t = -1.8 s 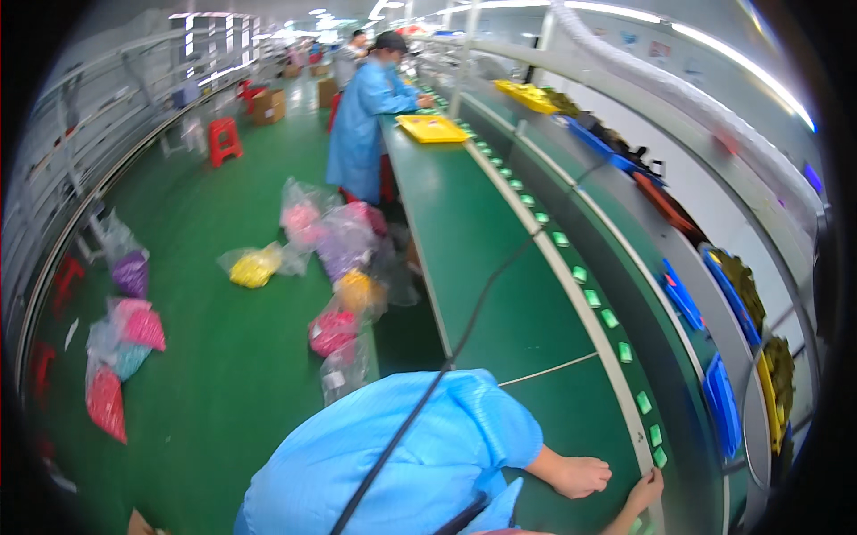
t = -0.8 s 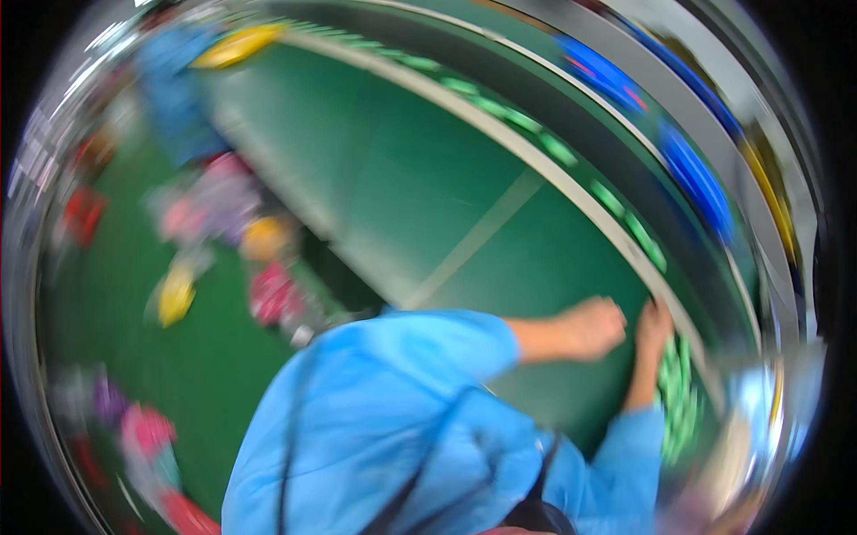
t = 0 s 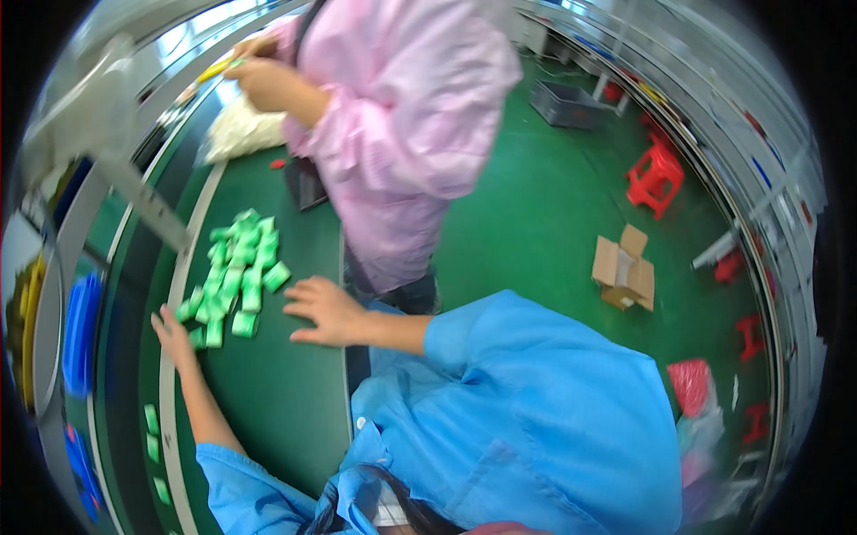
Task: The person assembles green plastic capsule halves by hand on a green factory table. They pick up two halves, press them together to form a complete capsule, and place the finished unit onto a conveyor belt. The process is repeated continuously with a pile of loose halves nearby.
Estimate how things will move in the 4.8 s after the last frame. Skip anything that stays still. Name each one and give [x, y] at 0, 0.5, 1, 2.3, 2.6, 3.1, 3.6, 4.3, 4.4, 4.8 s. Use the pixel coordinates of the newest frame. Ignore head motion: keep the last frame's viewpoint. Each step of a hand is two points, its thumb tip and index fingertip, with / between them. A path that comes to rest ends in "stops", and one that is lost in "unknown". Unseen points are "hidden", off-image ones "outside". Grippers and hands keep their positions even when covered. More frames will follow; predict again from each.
left hand: [164, 306]/[154, 312] [164, 304]/[160, 300] [168, 300]/[167, 299] [189, 297]/[175, 292] [192, 296]/[182, 289] [187, 304]/[178, 296] [185, 310]/[176, 302] stops
right hand: [299, 341]/[290, 310] [311, 345]/[299, 334] [457, 198]/[424, 177] [314, 356]/[302, 349] [297, 331]/[292, 327] [291, 339]/[286, 336] [290, 342]/[284, 340] stops

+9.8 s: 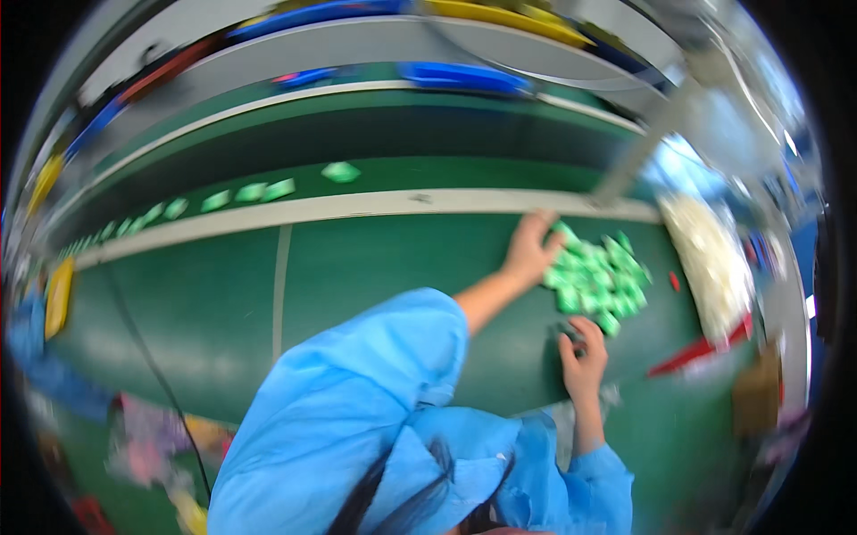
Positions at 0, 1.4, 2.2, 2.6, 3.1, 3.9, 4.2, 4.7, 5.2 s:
green plastic capsule: hidden hidden [454, 248] [302, 299] hidden hidden hidden hidden hidden
left hand: [560, 235]/[552, 214] [475, 265]/[475, 246] [465, 269]/[432, 212] [325, 304]/[317, 280] unknown
right hand: [564, 336]/[571, 319] [537, 250]/[543, 231] [445, 223]/[435, 212] [387, 312]/[374, 274] [384, 326]/[369, 297] [386, 334]/[372, 318] [387, 335]/[373, 319] stops

